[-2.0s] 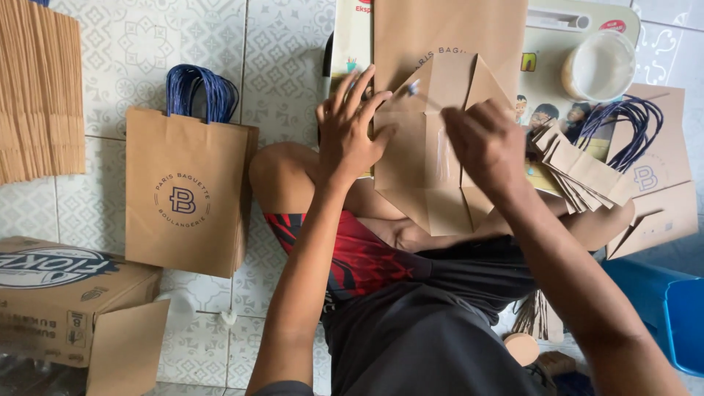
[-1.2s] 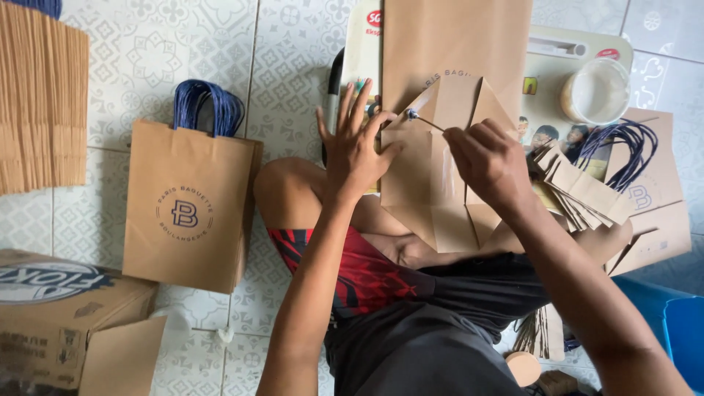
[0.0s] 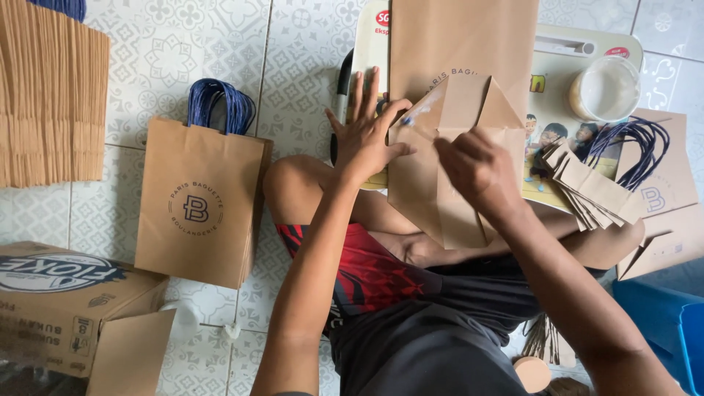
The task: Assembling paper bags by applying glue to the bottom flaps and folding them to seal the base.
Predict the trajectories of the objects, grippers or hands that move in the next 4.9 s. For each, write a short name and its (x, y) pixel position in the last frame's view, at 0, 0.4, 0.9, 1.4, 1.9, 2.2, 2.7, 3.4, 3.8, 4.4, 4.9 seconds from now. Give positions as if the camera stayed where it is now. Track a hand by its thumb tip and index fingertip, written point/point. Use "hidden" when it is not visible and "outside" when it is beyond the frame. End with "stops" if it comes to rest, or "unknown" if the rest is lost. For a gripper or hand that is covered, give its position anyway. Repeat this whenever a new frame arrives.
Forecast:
brown paper bag without handles: (462, 110) (458, 108) (457, 111) (455, 114) (443, 123) (444, 135) (444, 132) (441, 130) (439, 125) stops
blue-tipped glue applicator stick: (425, 133) (433, 120) (443, 113) (456, 98) (573, 83) (623, 107) (611, 110) (625, 107) (484, 136) (468, 128) (440, 139)
left hand: (413, 152)/(406, 107) (415, 150)/(406, 105) (409, 148)/(404, 108) (411, 149)/(405, 111) (413, 170)/(387, 142) (409, 160)/(390, 128) (393, 86)/(423, 77) (408, 101)/(426, 102) (416, 107)/(431, 97) (421, 101)/(440, 101) (416, 91)/(441, 101)
right hand: (443, 149)/(437, 142) (454, 130)/(449, 127) (461, 120)/(459, 128) (474, 110)/(472, 110) (590, 102)/(594, 97) (632, 119)/(639, 110) (618, 121)/(620, 118) (644, 132)/(646, 128) (495, 156)/(500, 153) (477, 147)/(479, 148) (449, 155)/(450, 160)

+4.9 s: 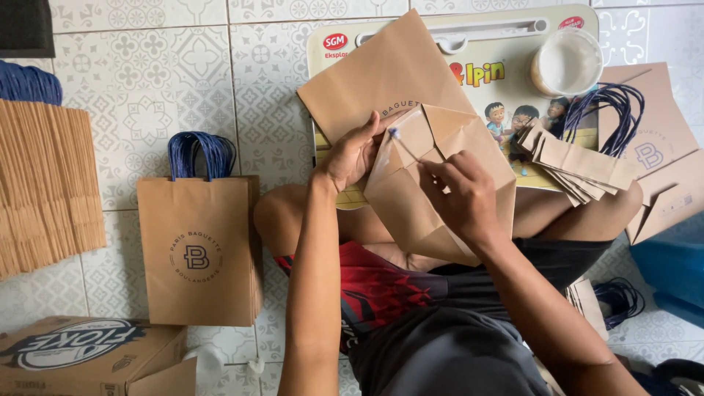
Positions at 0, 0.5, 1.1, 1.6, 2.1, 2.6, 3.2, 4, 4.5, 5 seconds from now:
brown paper bag without handles: (405, 134) (407, 134) (407, 135) (405, 136) (404, 149) (413, 173) stops
blue-tipped glue applicator stick: (409, 151) (424, 139) (417, 144) (443, 129) (506, 211) (500, 190) (598, 92) (591, 74) (570, 77) (455, 137)
left hand: (376, 109)/(408, 110) (374, 111)/(405, 111) (371, 109)/(405, 111) (369, 113)/(401, 116) (342, 137)/(378, 130) (378, 137)/(408, 118) (381, 133)/(403, 125) (387, 143)/(404, 129) (388, 145)/(406, 128) (392, 139)/(407, 123)
right hand: (422, 164)/(423, 170) (445, 149)/(446, 155) (438, 156)/(433, 160) (462, 143)/(461, 145) (522, 223)/(523, 222) (517, 199)/(516, 195) (614, 112)/(619, 106) (612, 85)/(618, 77) (588, 90)/(594, 87) (476, 146)/(476, 147)

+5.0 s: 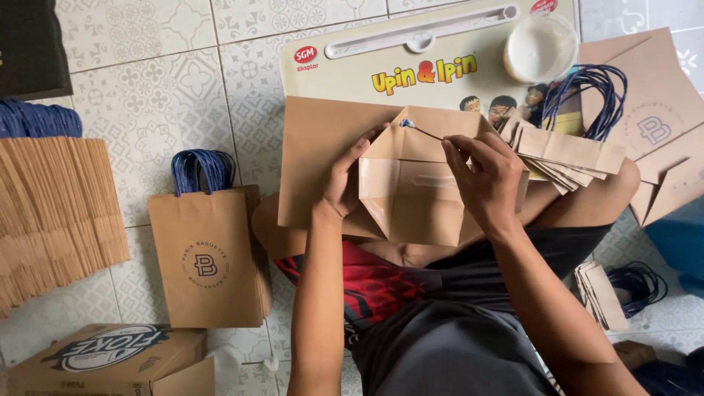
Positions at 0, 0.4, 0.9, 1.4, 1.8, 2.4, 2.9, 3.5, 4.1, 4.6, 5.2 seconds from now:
blue-tipped glue applicator stick: (427, 133) (422, 136) (406, 152) (409, 148) (397, 162) (401, 159) (410, 151) (398, 159) (422, 148) (437, 136) (417, 143)
left hand: (366, 142)/(382, 124) (371, 140)/(384, 124) (368, 141)/(384, 126) (369, 143)/(387, 125) (366, 141)/(389, 121) (373, 146)/(389, 122) (366, 153)/(390, 121) (379, 143)/(392, 128) (343, 133)/(380, 147) (340, 137)/(372, 129) (342, 133)/(367, 120)
right hand: (450, 141)/(448, 142) (443, 146)/(440, 147) (432, 160)/(426, 162) (431, 156)/(425, 158) (424, 167)/(415, 169) (427, 167)/(418, 168) (436, 157)/(430, 159) (423, 167)/(416, 167) (449, 151)/(445, 153) (458, 145)/(456, 144) (444, 152)/(439, 154)

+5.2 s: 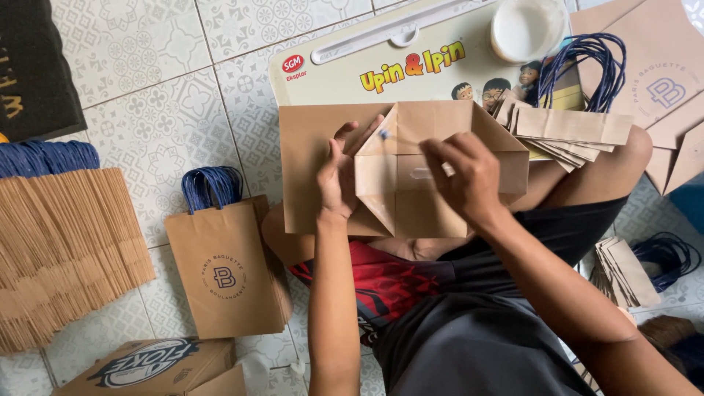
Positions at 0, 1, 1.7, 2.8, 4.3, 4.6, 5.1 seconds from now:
brown paper bag without handles: (398, 169) (392, 167) (384, 171) (378, 175) (390, 170) stops
blue-tipped glue applicator stick: (404, 141) (535, 31) (539, 41) stops
left hand: (329, 140)/(353, 125) (414, 173)/(419, 160) (437, 136)/(433, 122) (436, 118)/(437, 109) (362, 146)/(338, 116) (359, 141)/(338, 115) (368, 145)/(338, 117)
right hand: (431, 147)/(426, 149) (551, 32)/(553, 27) (454, 195)/(454, 186) (454, 203)/(465, 185) (408, 146)/(397, 128) (402, 145)/(390, 126) (400, 148)/(390, 126)

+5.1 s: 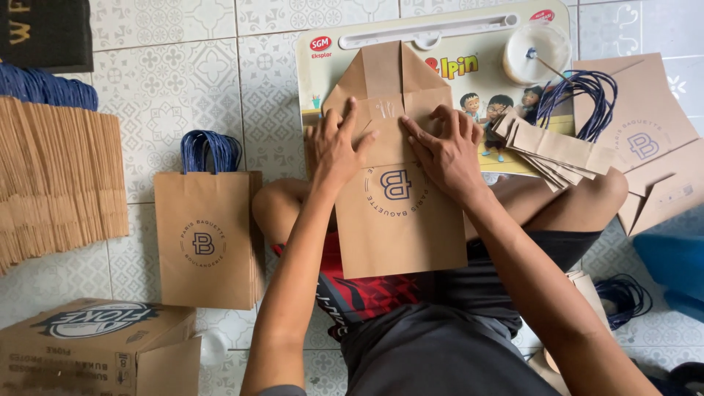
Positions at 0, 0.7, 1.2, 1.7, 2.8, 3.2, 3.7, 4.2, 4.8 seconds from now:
left hand: (378, 132)/(355, 101) (374, 152)/(372, 122) (368, 148)/(370, 121) (373, 150)/(371, 122) (408, 155)/(420, 132) (412, 149)/(422, 122) (410, 149)/(418, 120) (416, 151)/(412, 121) (355, 183)/(353, 159)
right hand: (409, 140)/(404, 118) (407, 142)/(402, 119) (413, 144)/(409, 123) (409, 139)/(405, 118) (423, 161)/(424, 137) (433, 155)/(431, 139) (450, 158)/(445, 149) stops

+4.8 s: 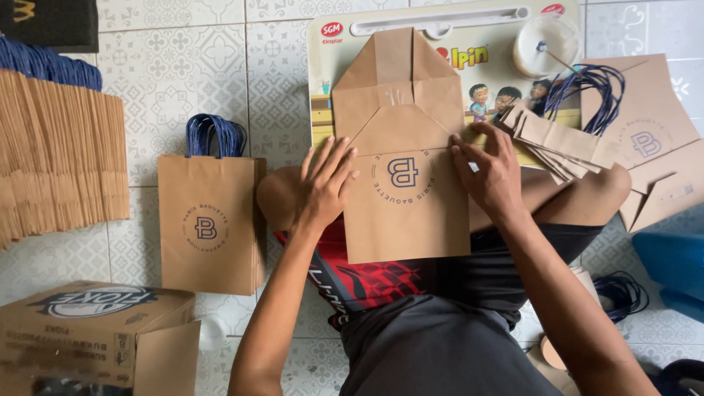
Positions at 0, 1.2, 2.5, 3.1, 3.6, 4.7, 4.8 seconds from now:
brown paper bag without handles: (400, 150) (401, 146) (403, 148) (387, 158) (380, 163) (367, 166) (367, 166)
blue-tipped glue applicator stick: (561, 61) (561, 61) (561, 61) (561, 61) (561, 61) (537, 67) (541, 61)
left hand: (358, 172)/(357, 148) (352, 140)/(361, 129) (371, 119)/(364, 122) (379, 128)/(378, 111) (386, 131)/(384, 118) stops
right hand: (455, 147)/(454, 140) (459, 146)/(457, 140) (457, 147)/(456, 142) (433, 178)/(442, 161) (559, 90)/(582, 66) (548, 76)/(547, 75) (558, 70)/(557, 72)

